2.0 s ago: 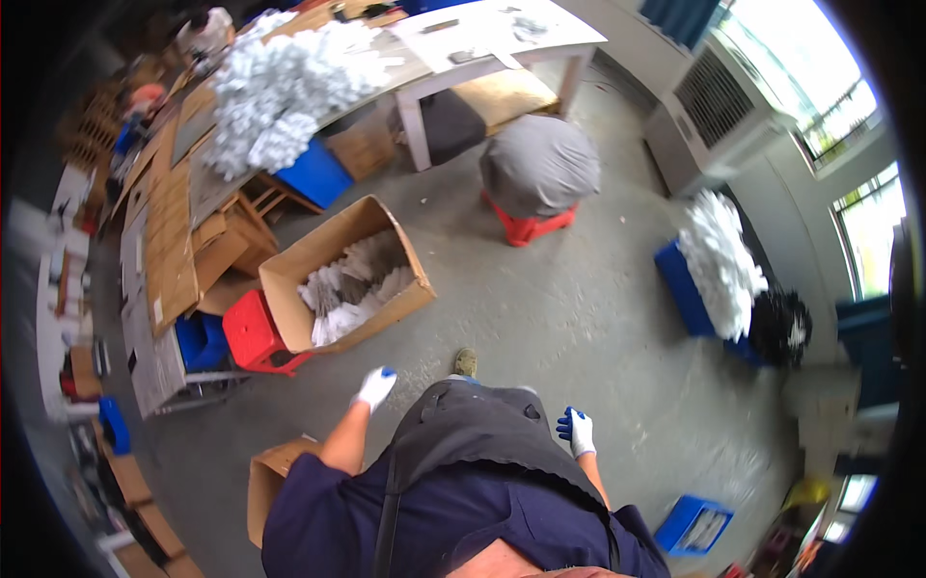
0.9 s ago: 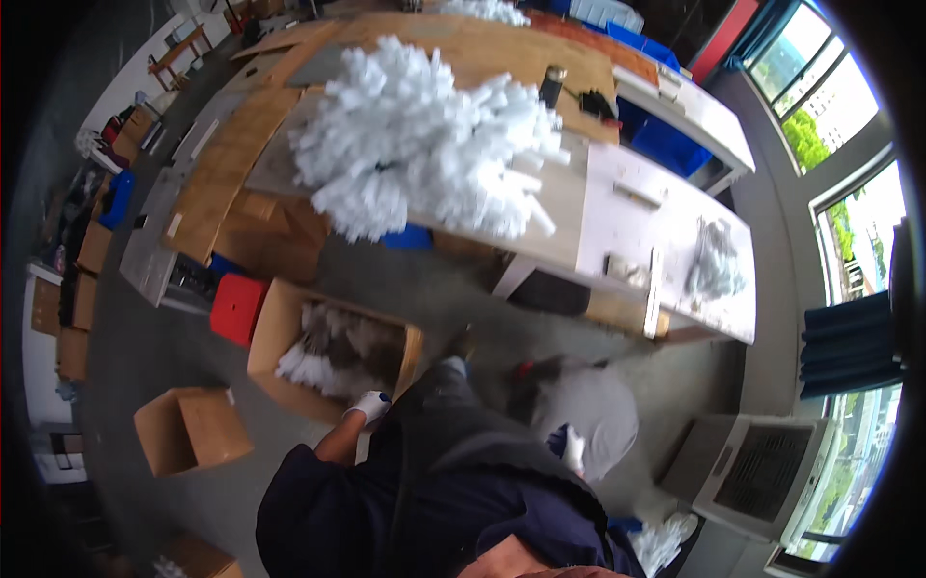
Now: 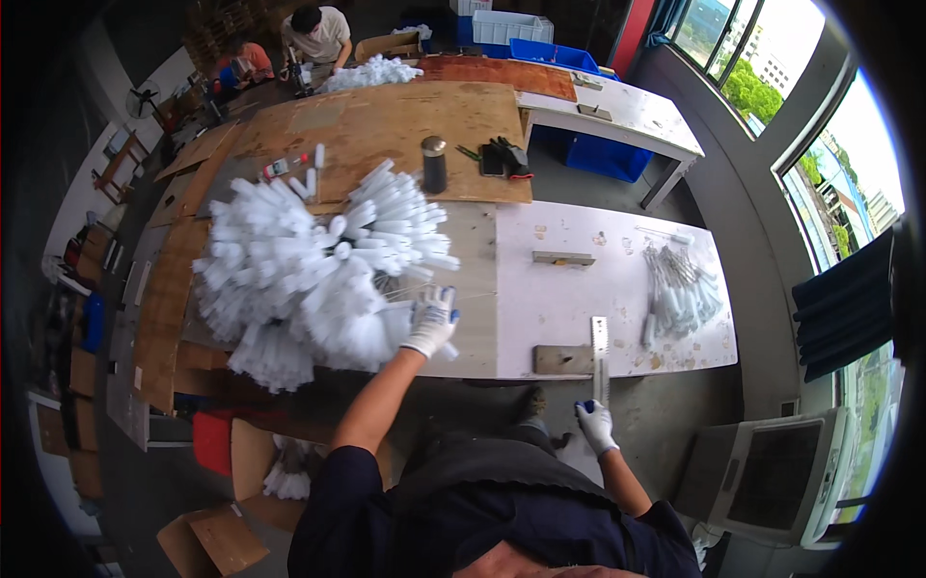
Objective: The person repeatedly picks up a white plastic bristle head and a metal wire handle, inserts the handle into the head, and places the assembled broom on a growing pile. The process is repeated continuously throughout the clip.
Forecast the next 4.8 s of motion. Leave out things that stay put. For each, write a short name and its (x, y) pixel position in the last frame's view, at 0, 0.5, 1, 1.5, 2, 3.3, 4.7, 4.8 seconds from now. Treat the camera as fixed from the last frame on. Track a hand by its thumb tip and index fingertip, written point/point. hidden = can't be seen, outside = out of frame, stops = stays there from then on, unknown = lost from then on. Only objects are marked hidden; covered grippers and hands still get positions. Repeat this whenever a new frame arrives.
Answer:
white bottle brush with wire handle: (434, 335) (456, 305) (533, 345) (529, 396) (556, 406) (593, 422) (562, 324) (561, 324)
left hand: (457, 312)/(450, 292) (479, 304)/(485, 289) (535, 326)/(540, 319) (532, 379)/(537, 370) (562, 391)/(568, 381) (601, 414)/(606, 407) (562, 310)/(567, 306) (563, 310)/(568, 305)
right hand: (579, 404)/(583, 411) (586, 429)/(578, 420) (584, 429)/(588, 421) (572, 404)/(566, 389) (587, 439)/(578, 438) (601, 443)/(596, 443) (585, 360)/(573, 345) (579, 363)/(567, 347)

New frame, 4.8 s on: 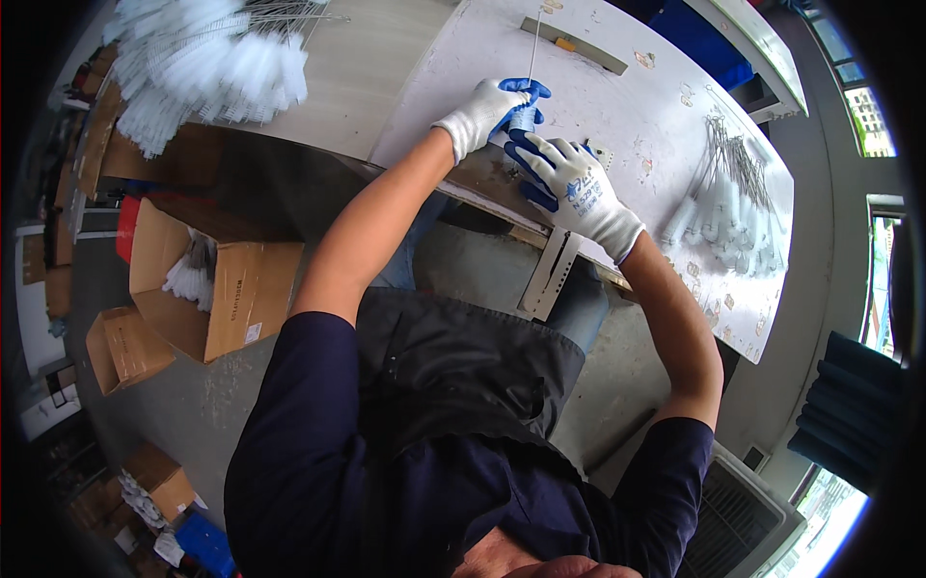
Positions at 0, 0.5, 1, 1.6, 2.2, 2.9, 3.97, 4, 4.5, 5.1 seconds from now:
white bottle brush with wire handle: (524, 111) (533, 114) (542, 111) (556, 122) (477, 206) (488, 206) (449, 133) (451, 133) (531, 127) (513, 140)
left hand: (535, 94)/(549, 95) (541, 101)/(553, 104) (552, 104)/(561, 107) (563, 124)/(571, 127) (466, 207)/(477, 198) (470, 217)/(476, 236) (430, 98)/(440, 103) (436, 92)/(443, 101) (544, 111)/(555, 116) (463, 113)/(460, 98)
right hand: (532, 189)/(516, 148) (528, 188)/(511, 143) (527, 183)/(518, 150) (517, 178)/(521, 170) (513, 190)/(511, 186) (518, 208)/(537, 185) (496, 187)/(499, 184) (494, 189)/(497, 185) (488, 184)/(504, 182) (512, 188)/(529, 173)

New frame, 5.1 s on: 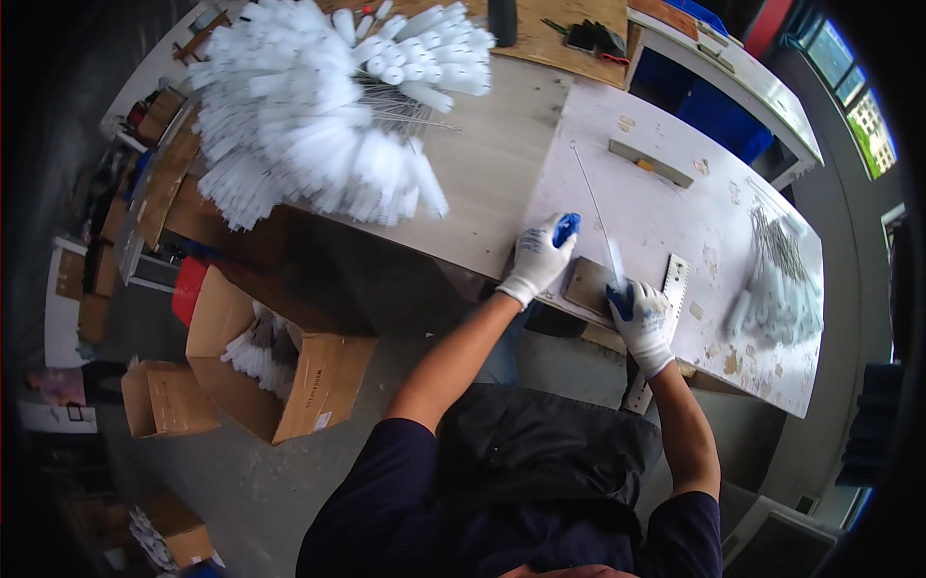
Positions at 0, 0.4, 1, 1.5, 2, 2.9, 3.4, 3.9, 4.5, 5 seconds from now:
white bottle brush with wire handle: (612, 257) (639, 246) (638, 223) (637, 225) (633, 219) (649, 233) (736, 246) (770, 275) hidden hidden
white bottle brush with wire handle: (425, 176) (425, 176) (425, 176) (425, 176) (425, 176) (425, 176) (425, 176) (425, 176) (423, 162) (422, 152)
left hand: (574, 234)/(569, 219) (579, 223)/(572, 219) (574, 219)/(569, 215) (577, 217)/(571, 214) (576, 216)/(568, 212) (565, 212)/(560, 203) (548, 216)/(546, 203) (567, 219)/(555, 206) (488, 125)/(482, 115) (433, 117)/(437, 109)
right hand: (613, 301)/(626, 286) (632, 281)/(645, 266) (633, 265)/(651, 249) (638, 264)/(648, 253) (638, 262)/(657, 244) (662, 276)/(666, 264) (732, 289)/(744, 282) (763, 300)/(777, 298) (613, 302)/(627, 267) (614, 305)/(629, 273)

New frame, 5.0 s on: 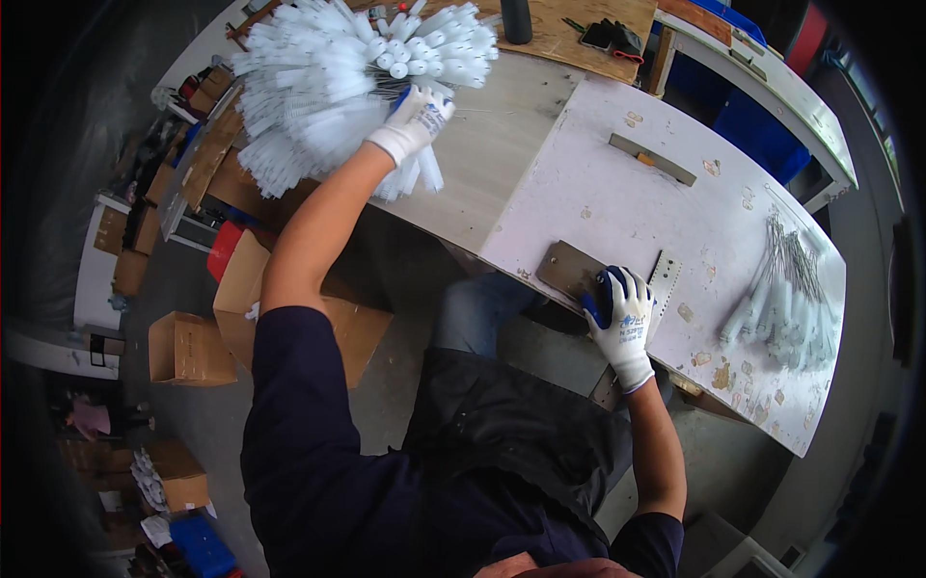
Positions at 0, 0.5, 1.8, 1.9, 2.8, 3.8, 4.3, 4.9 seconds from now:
white bottle brush with wire handle: (424, 144) (621, 236) (616, 226) (615, 222) (610, 226) (589, 304) (596, 316) (567, 286)
left hand: (437, 113)/(443, 106) (626, 200)/(638, 197) (622, 198)/(634, 193) (619, 196)/(633, 191) (620, 198)/(636, 193) (581, 295)/(584, 291) (592, 308)/(594, 322) (559, 287)/(555, 289)
right hand: (591, 303)/(609, 272) (611, 270)/(619, 266) (614, 241)/(620, 239) (614, 239)/(620, 239) (611, 255)/(625, 244) (603, 282)/(620, 288) (617, 282)/(626, 300) (596, 302)/(609, 283)

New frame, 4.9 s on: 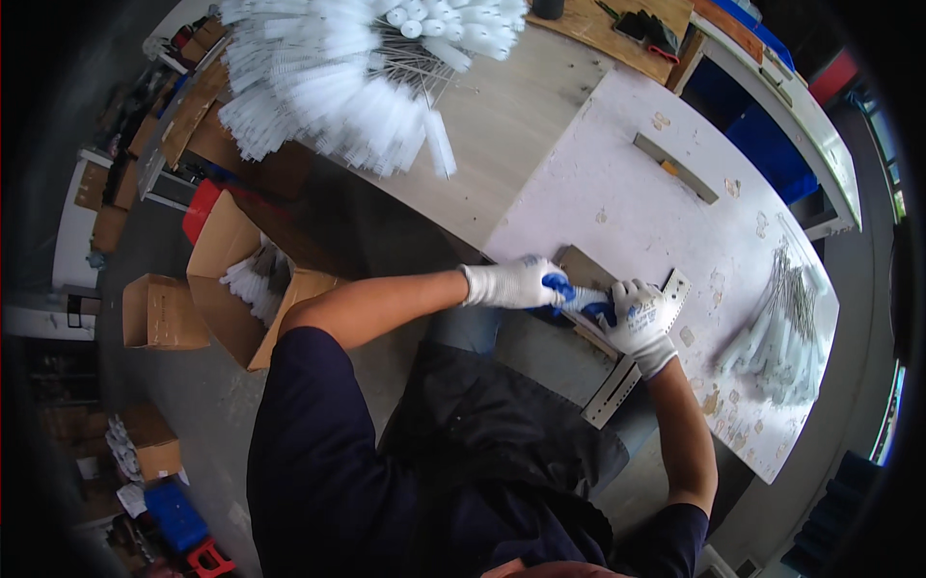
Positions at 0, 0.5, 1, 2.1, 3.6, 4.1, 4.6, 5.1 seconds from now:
white bottle brush with wire handle: (574, 296) (559, 256) (629, 257) (679, 262) hidden hidden hidden hidden
white bottle brush with wire handle: (437, 136) (437, 136) (437, 136) (524, 232) (637, 243) (640, 240) (641, 241) (612, 278)
left hand: (567, 299)/(562, 298) (534, 235)/(544, 234) (645, 226)/(638, 236) (526, 203)/(517, 179) (649, 219)/(654, 212) (649, 217)/(660, 213) (652, 226)/(661, 220) (622, 233)/(631, 222)
right hand: (601, 315)/(617, 298) (592, 298)/(609, 297) (581, 302)/(599, 305) (665, 302)/(676, 310) (609, 261)/(624, 264) (615, 264)/(628, 274) (612, 308)/(610, 277) (606, 303)/(609, 305)

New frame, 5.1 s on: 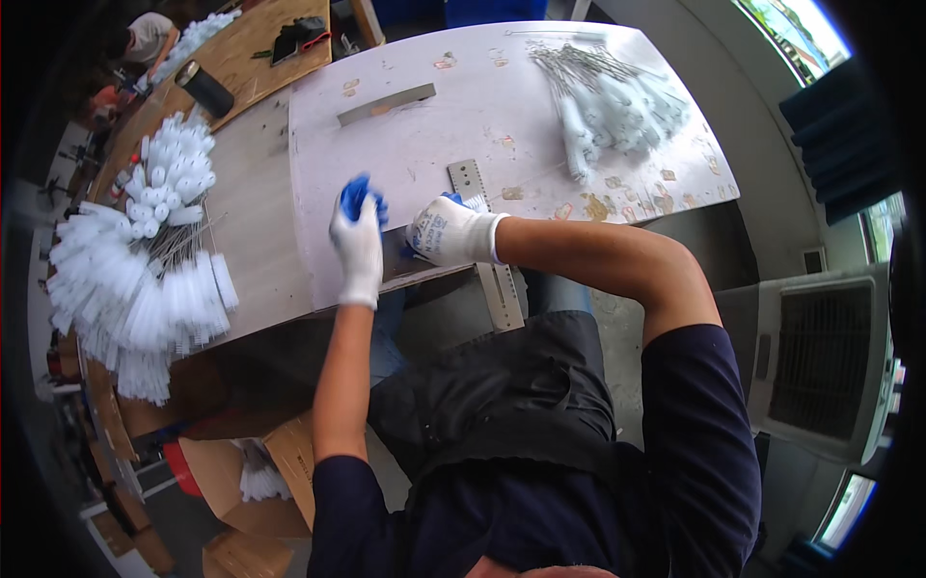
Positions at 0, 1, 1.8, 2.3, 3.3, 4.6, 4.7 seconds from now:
white bottle brush with wire handle: (385, 234) (399, 280) (359, 244) (376, 211) (602, 87) hidden hidden
left hand: (366, 197)/(367, 182) (386, 297)/(394, 307) (326, 218)/(329, 201) (358, 177)/(372, 169) (333, 200)/(342, 188) (374, 188)/(379, 181) (383, 183)/(387, 176)
right hand: (420, 247)/(427, 244) (427, 254)/(426, 235) (406, 264)/(421, 248) (400, 256)/(414, 243) (594, 87)/(610, 83) (622, 42)/(624, 39) (626, 46)/(629, 40)

